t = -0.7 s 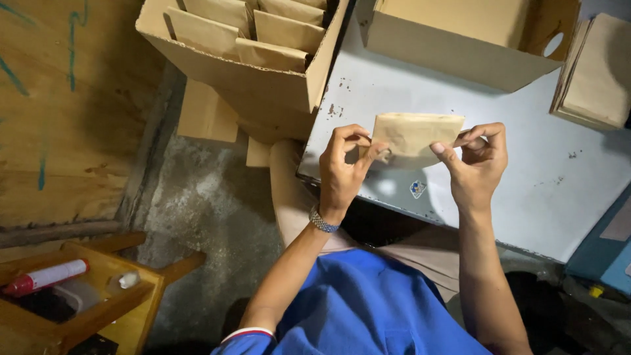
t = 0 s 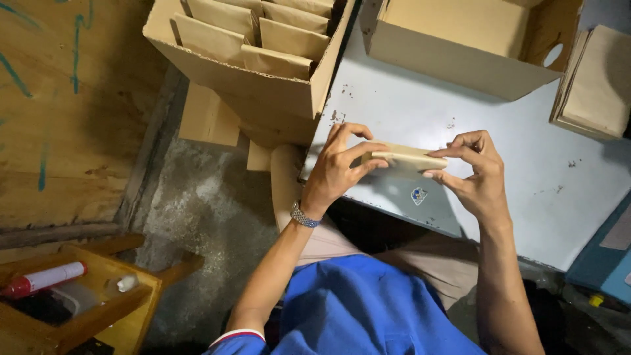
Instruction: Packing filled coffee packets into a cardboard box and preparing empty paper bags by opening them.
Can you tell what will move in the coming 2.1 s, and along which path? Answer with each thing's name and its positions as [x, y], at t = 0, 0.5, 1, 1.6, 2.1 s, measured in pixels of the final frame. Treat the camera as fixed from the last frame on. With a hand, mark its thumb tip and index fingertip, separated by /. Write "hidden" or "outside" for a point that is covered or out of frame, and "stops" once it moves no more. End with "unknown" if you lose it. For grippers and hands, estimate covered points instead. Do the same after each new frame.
filled brown paper coffee packet: [409, 161] [406, 160] [388, 160] [392, 127] [406, 74]
left hand: [387, 164]/[387, 148] [386, 153]/[385, 148] [378, 156]/[373, 147] [367, 138]/[372, 110] [378, 80]/[375, 57]
right hand: [426, 171]/[434, 152] [408, 181]/[416, 141] [396, 174]/[391, 156] [401, 145]/[407, 116] [412, 90]/[440, 63]

